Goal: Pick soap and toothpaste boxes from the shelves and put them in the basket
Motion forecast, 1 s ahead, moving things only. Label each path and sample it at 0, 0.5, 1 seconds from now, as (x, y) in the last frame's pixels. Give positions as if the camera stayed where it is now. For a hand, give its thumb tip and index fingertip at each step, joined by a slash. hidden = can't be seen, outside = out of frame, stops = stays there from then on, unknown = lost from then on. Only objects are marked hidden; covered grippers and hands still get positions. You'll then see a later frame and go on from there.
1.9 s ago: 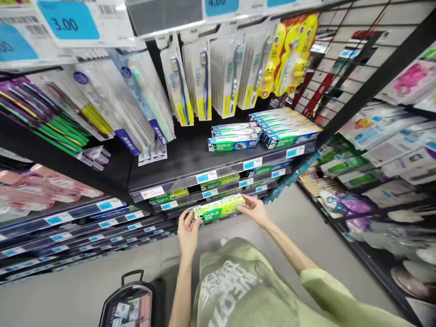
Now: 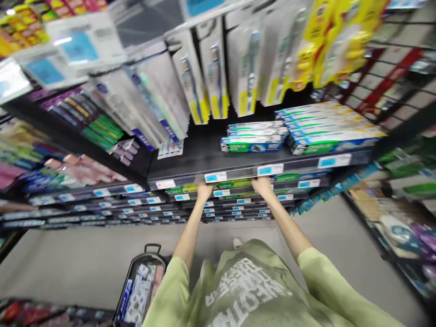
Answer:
left hand: (212, 178)/(213, 175) (213, 278)/(218, 272) unknown

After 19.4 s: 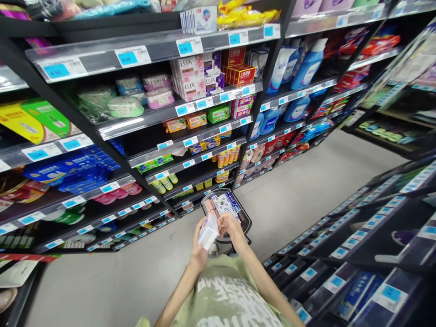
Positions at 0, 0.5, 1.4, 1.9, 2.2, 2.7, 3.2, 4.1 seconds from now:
white Safeguard soap box: (208, 233) (203, 240) (216, 239) (220, 246) (220, 245) (218, 241) (203, 240) (199, 244)
left hand: (200, 244)/(206, 219) (186, 233)/(212, 234) (222, 266)/(205, 222) (227, 268)/(201, 242) (225, 265)/(201, 242) (226, 265)/(200, 230) unknown
right hand: (227, 217)/(219, 223) (208, 254)/(204, 234) (225, 270)/(209, 217) (223, 277)/(207, 227) (223, 275)/(207, 226) (222, 280)/(207, 222) (218, 267)/(210, 220) (210, 257)/(207, 231)

